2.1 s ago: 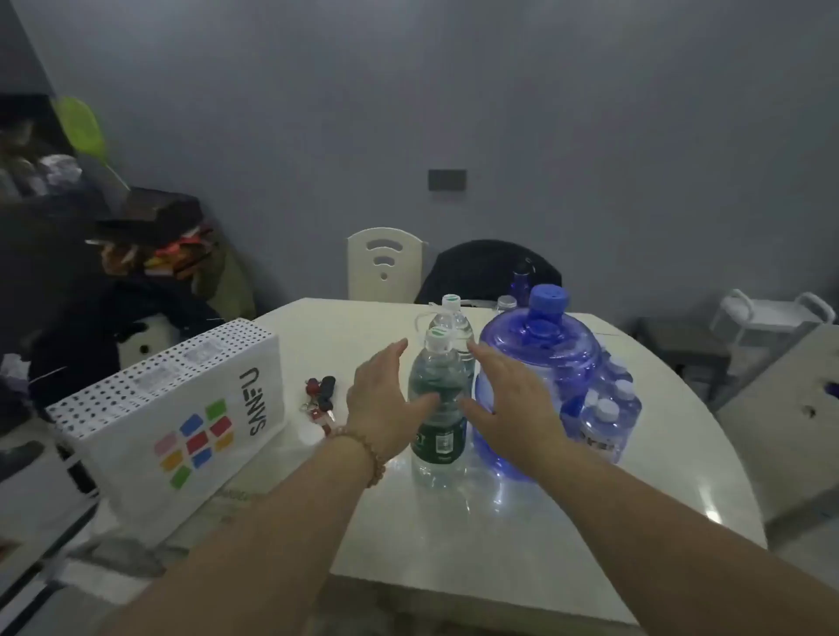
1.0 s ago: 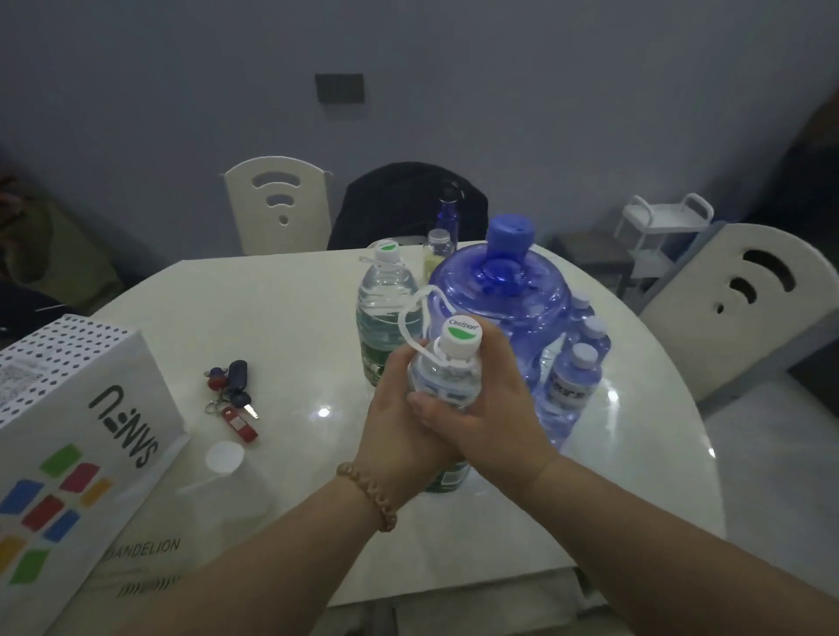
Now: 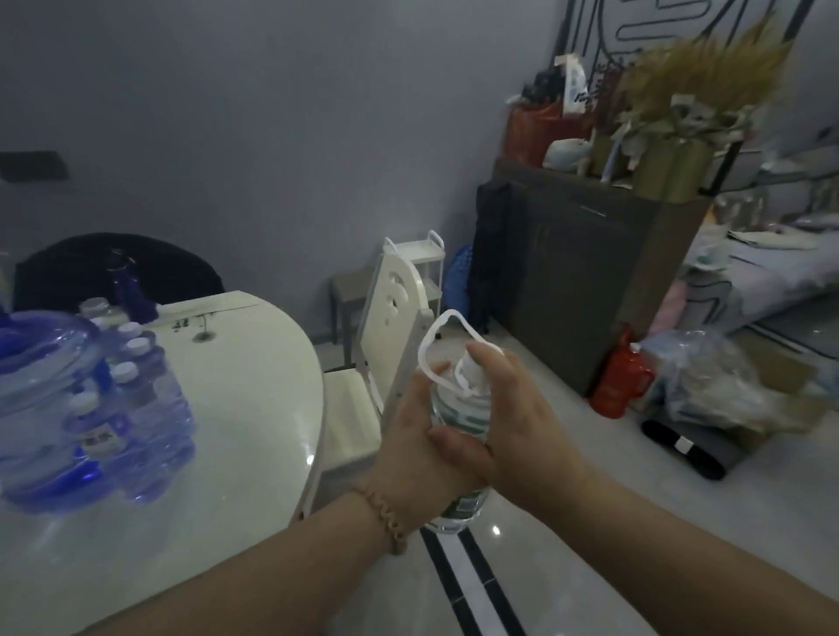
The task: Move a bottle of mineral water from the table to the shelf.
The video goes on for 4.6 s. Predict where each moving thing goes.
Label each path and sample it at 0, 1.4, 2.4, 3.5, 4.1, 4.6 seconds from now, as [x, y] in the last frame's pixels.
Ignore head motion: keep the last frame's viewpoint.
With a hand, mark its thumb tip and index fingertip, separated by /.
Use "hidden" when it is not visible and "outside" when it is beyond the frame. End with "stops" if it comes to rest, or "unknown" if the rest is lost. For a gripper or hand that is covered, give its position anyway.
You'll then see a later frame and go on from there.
large green-label water bottle: [460, 439] [505, 223] [446, 202] [437, 225] [439, 235] [440, 241]
left hand: [521, 440]/[482, 362] [519, 234]/[509, 216] [456, 214]/[450, 200] [444, 236]/[448, 225] [442, 248]/[449, 231] [435, 249]/[442, 238]
right hand: [429, 433]/[460, 344] [501, 227]/[505, 205] [453, 204]/[454, 188] [441, 232]/[444, 226] [455, 246]/[452, 230] [448, 257]/[449, 243]

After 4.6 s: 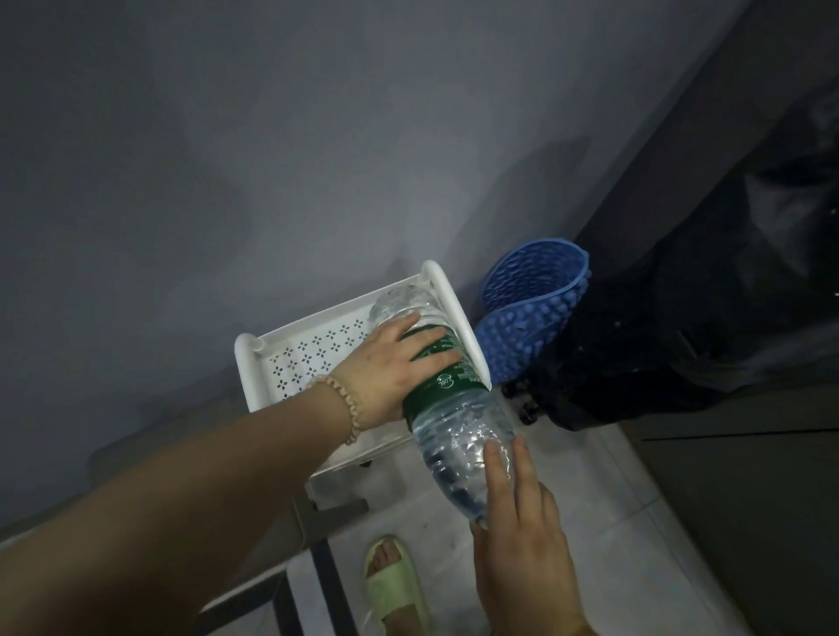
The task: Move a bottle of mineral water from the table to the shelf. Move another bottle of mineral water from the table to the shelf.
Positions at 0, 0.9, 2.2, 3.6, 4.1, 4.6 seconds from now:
large green-label water bottle: [440, 393] [436, 381] [414, 393] stops
left hand: [418, 412]/[453, 347] [392, 386]/[447, 335] outside/[487, 593] unknown
right hand: [481, 550]/[486, 448] [463, 540]/[481, 444] outside/[565, 601] unknown

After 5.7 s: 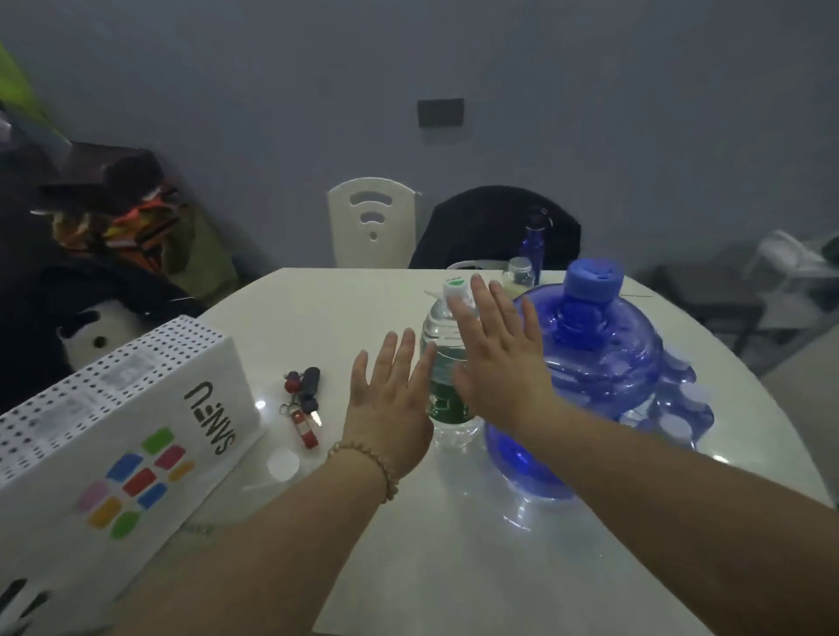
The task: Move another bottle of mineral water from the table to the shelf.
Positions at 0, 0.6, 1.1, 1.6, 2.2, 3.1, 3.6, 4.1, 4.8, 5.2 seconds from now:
large green-label water bottle: [450, 365] [444, 357] [463, 375] [468, 451] [485, 491] [500, 546] outside outside outside outside
left hand: [424, 397]/[428, 332] [441, 374]/[412, 301] [480, 397]/[463, 329] [491, 526]/[502, 457] [507, 611]/[552, 517] [481, 577]/[519, 506] outside outside outside outside
right hand: [454, 353]/[454, 287] [452, 358]/[443, 331] [452, 383]/[448, 353] [518, 598]/[495, 529] outside/[533, 535] outside/[528, 521] outside outside outside outside

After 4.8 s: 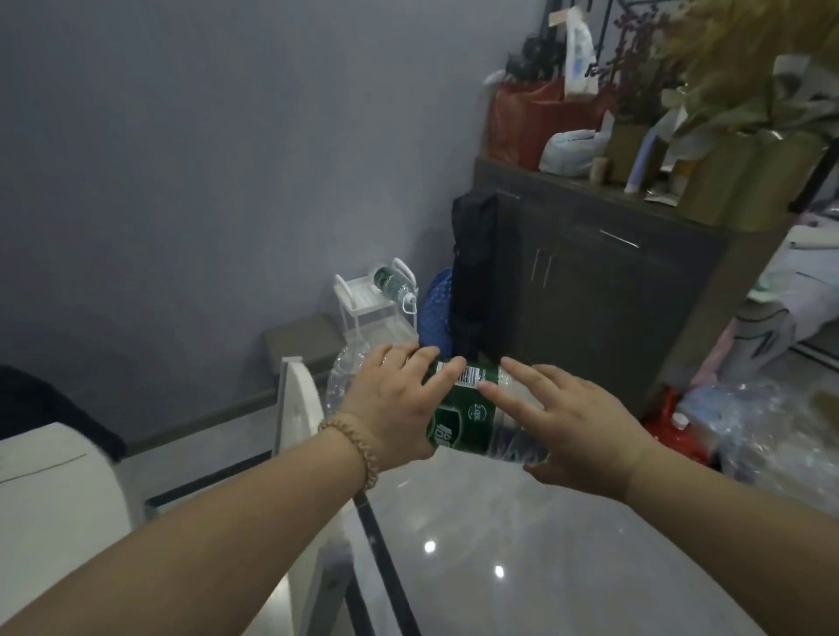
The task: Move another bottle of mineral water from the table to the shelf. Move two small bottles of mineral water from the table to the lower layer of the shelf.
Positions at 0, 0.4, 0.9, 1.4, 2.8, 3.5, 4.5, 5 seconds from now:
large green-label water bottle: [448, 407] [447, 311] [395, 263] [379, 256] [365, 278] [365, 267] [407, 208] hidden
left hand: [439, 437]/[454, 357] [447, 329]/[448, 278] [392, 280]/[399, 245] [374, 264]/[386, 242] [356, 278]/[376, 269] [361, 275]/[370, 255] [327, 244]/[312, 194] [237, 535]/[144, 479]
right hand: [523, 475]/[481, 377] [496, 339]/[468, 279] [426, 286]/[408, 243] [402, 269]/[390, 239] [357, 284]/[373, 264] [369, 279]/[368, 261] [334, 239]/[314, 200] [246, 482]/[178, 423]

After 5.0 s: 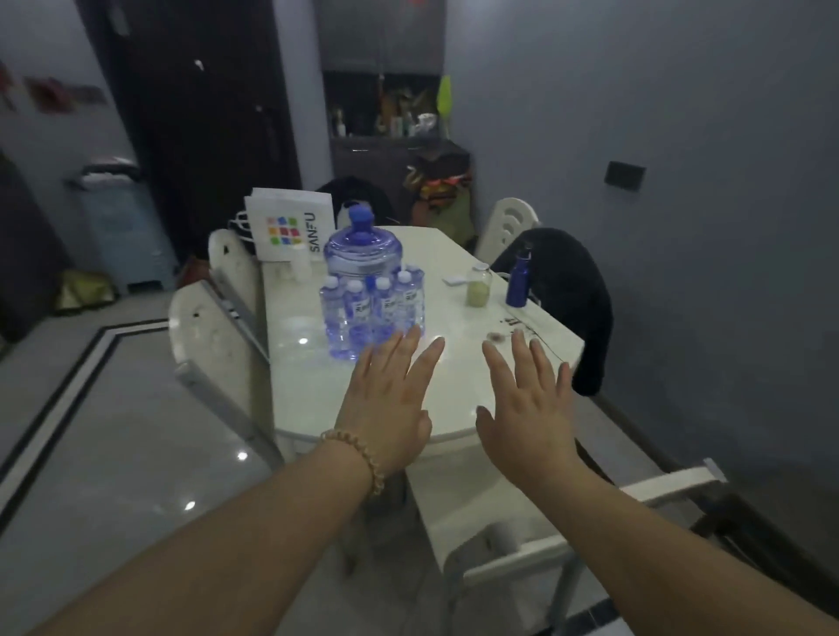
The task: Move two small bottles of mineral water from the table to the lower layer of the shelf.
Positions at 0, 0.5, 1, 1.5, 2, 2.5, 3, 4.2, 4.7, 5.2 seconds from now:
small bluish water bottle: [336, 317] [336, 317] [336, 317] [341, 336] [333, 342] [323, 368] [327, 372] [434, 395] outside outside
small bluish water bottle: [359, 319] [359, 319] [359, 319] [349, 329] [338, 356] [332, 383] [335, 388] [427, 439] outside outside
left hand: [434, 399]/[439, 328] [303, 363]/[313, 312] [305, 308]/[315, 272] [313, 300]/[333, 278] [289, 318]/[303, 307] [262, 371]/[285, 355] [278, 374]/[305, 353] [307, 446]/[342, 381] outside outside
right hand: [477, 404]/[489, 339] [351, 358]/[356, 311] [331, 309]/[329, 272] [331, 314]/[337, 286] [297, 361]/[307, 336] [277, 403]/[298, 372] [285, 395]/[303, 367] [306, 448]/[344, 410] outside outside

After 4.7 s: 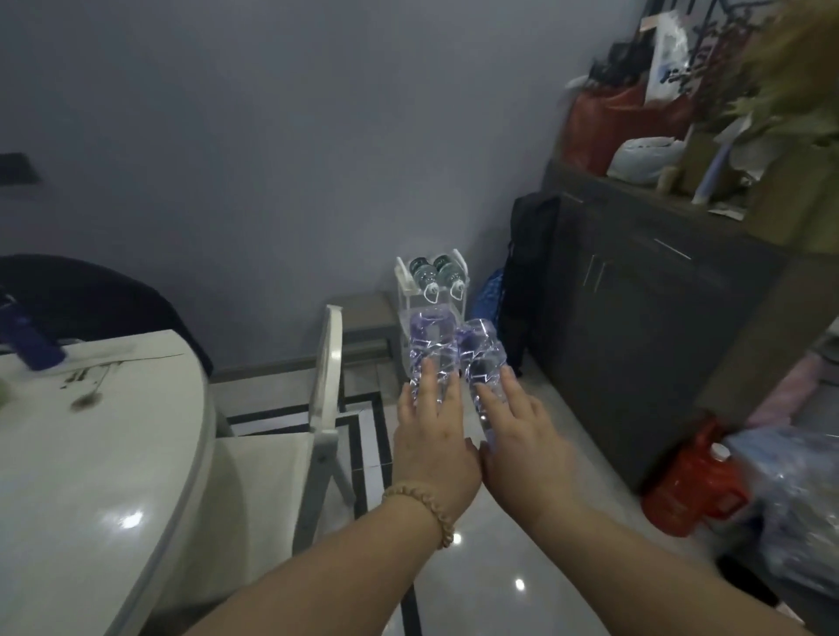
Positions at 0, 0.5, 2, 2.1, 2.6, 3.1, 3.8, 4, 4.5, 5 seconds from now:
small bluish water bottle: [433, 357] [486, 282] [441, 316] stops
small bluish water bottle: [482, 365] [515, 289] [454, 315] stops
left hand: [477, 432]/[453, 366] [506, 327]/[495, 291] [452, 333]/[444, 318] [449, 328]/[442, 314] [450, 317]/[447, 311] [453, 329]/[448, 315] [452, 323]/[447, 312] [450, 326]/[442, 314] [452, 329]/[445, 315] [454, 334]/[452, 319]
right hand: [472, 439]/[479, 374] [515, 335]/[512, 300] [457, 336]/[455, 323] [454, 332]/[453, 319] [454, 323]/[451, 320] [453, 330]/[450, 317] [453, 324]/[450, 313] [453, 326]/[451, 314] [456, 335]/[452, 321] [456, 340]/[455, 323]

